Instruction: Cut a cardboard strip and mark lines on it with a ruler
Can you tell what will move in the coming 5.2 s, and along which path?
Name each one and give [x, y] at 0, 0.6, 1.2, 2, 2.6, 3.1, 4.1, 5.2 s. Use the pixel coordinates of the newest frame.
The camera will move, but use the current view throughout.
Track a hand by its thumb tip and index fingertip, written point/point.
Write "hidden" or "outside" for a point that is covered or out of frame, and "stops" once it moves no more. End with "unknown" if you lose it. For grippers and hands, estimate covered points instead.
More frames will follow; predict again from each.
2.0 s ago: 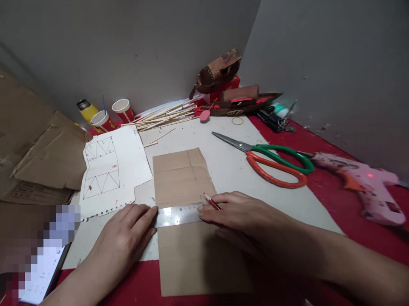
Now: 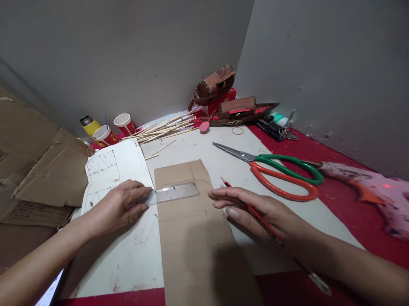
clear plastic ruler: [162, 195] [161, 179] [162, 180] [180, 271] [181, 296] [183, 285] [174, 267] [177, 267]
red pencil: [268, 229] [268, 228] [269, 231] [280, 216] [269, 219] [267, 224] [306, 238] [300, 261]
left hand: [144, 202]/[153, 192] [147, 186]/[155, 178] [148, 186]/[155, 178] [139, 304]/[156, 268] outside/[171, 290] [156, 302]/[175, 279] [193, 291]/[210, 266] [200, 291]/[213, 265]
right hand: [223, 208]/[210, 194] [224, 208]/[210, 195] [223, 208]/[210, 195] [236, 198]/[222, 185] [234, 203]/[220, 190] [231, 207]/[217, 193] [232, 232]/[219, 224] [230, 244]/[233, 251]

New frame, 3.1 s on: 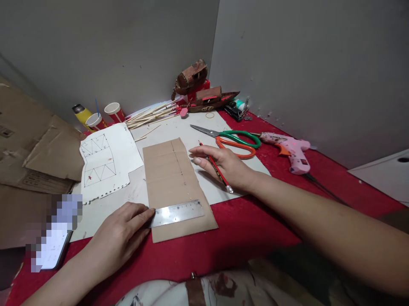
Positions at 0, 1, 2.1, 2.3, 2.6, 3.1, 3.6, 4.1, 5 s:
red pencil: [216, 168] [229, 165] [231, 184] stops
left hand: [145, 226]/[158, 212] [171, 221]/[183, 205] [177, 224]/[186, 206] stops
right hand: [194, 160]/[188, 155] [191, 171]/[187, 174] [196, 187]/[197, 192] stops

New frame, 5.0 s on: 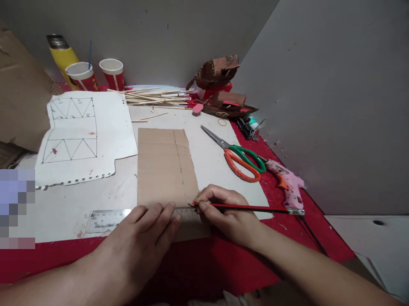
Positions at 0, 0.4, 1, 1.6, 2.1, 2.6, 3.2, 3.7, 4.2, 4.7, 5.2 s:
clear plastic ruler: [146, 220] [145, 220] [144, 219] [151, 217] [149, 201] [153, 156] [153, 160] [165, 190] [159, 183] [167, 187] [181, 160]
red pencil: [247, 208] [246, 209] [249, 195] [258, 207] [267, 204] [255, 201] [224, 208] [232, 256] [245, 190] [208, 161] [229, 168]
brown cardboard strip: [168, 179] [168, 179] [168, 179] [168, 179] [168, 179] [168, 179] [171, 183] [179, 222] [187, 229] stops
left hand: [162, 234]/[178, 218] [162, 235]/[178, 218] [159, 237]/[179, 219] [129, 234]/[145, 211] [117, 221]/[135, 200] [142, 172]/[144, 155] [140, 174]/[143, 157] [145, 210]/[154, 190] [137, 200]/[147, 182] [143, 197]/[156, 186] [166, 166]/[170, 159]
right hand: [199, 202]/[199, 208] [199, 202]/[198, 208] [203, 188]/[202, 193] [217, 182]/[204, 184] [230, 175]/[211, 176] [221, 173]/[205, 175] [198, 202]/[191, 178] [208, 248]/[194, 226] [214, 172]/[201, 161] [188, 153]/[177, 153] [208, 158]/[204, 144]

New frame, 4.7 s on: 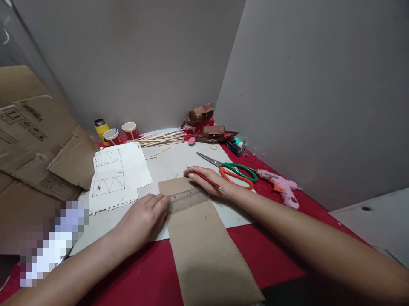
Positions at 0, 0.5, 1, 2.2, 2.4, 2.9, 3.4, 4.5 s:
clear plastic ruler: [179, 201] [187, 181] [183, 180] [181, 180] [182, 181] [182, 183] [182, 179] [183, 179]
red pencil: [206, 179] [222, 182] [253, 269] [219, 190] [220, 189] [222, 192] [220, 187] [220, 189]
brown cardboard strip: [197, 236] [197, 236] [203, 238] [190, 212] stops
left hand: [164, 210]/[171, 201] [177, 187]/[179, 182] [181, 211]/[176, 188] [180, 207]/[177, 183] [181, 208]/[180, 184] [181, 207]/[178, 188] [180, 207]/[177, 184] [179, 207]/[178, 183]
right hand: [189, 175]/[183, 177] [205, 177]/[201, 168] [237, 289]/[217, 235] [203, 182]/[195, 176] [204, 183]/[196, 177] [205, 184]/[198, 181] [205, 179]/[198, 175] [205, 179]/[199, 176]

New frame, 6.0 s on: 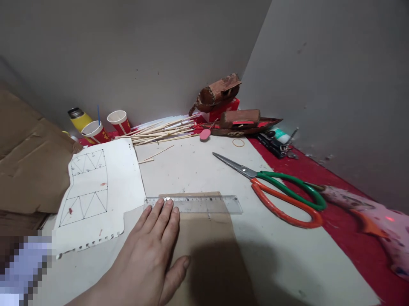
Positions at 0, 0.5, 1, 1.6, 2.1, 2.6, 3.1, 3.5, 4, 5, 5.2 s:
clear plastic ruler: [194, 205] [192, 206] [190, 205] [186, 207] [184, 207] [184, 207] [185, 208] [186, 206] [187, 205] stops
red pencil: hidden hidden [300, 197] [195, 168] [185, 173] [180, 173] [177, 167] [187, 165] [204, 166] [237, 161] [286, 207]

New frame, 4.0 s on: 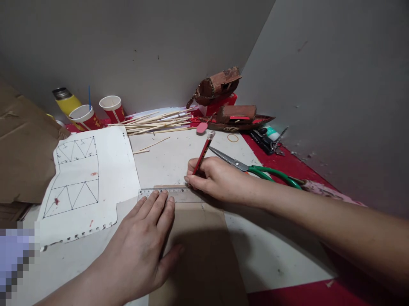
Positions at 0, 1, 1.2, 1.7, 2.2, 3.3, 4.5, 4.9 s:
clear plastic ruler: [182, 196] [184, 195] [184, 198] [188, 205] [193, 200] [245, 145] [220, 156] [215, 248]
red pencil: [201, 157] [235, 153] [278, 197] [259, 230] [311, 245] [361, 235] [382, 244] [389, 257]
brown cardboard strip: [193, 252] [193, 252] [193, 252] [193, 252] [193, 252] [200, 259] [193, 227] [193, 227]
left hand: [176, 243]/[175, 201] [176, 242]/[174, 201] [176, 243]/[174, 203] [176, 245]/[177, 210] [167, 230]/[172, 197] [158, 217]/[163, 193] [139, 192]/[122, 159] [152, 262]/[185, 243]
right hand: [187, 178]/[194, 185] [204, 175]/[213, 184] [224, 181]/[214, 181] [224, 212]/[218, 198] [234, 220]/[241, 226] [252, 192]/[249, 205] [258, 204]/[252, 208] [257, 247]/[274, 267]

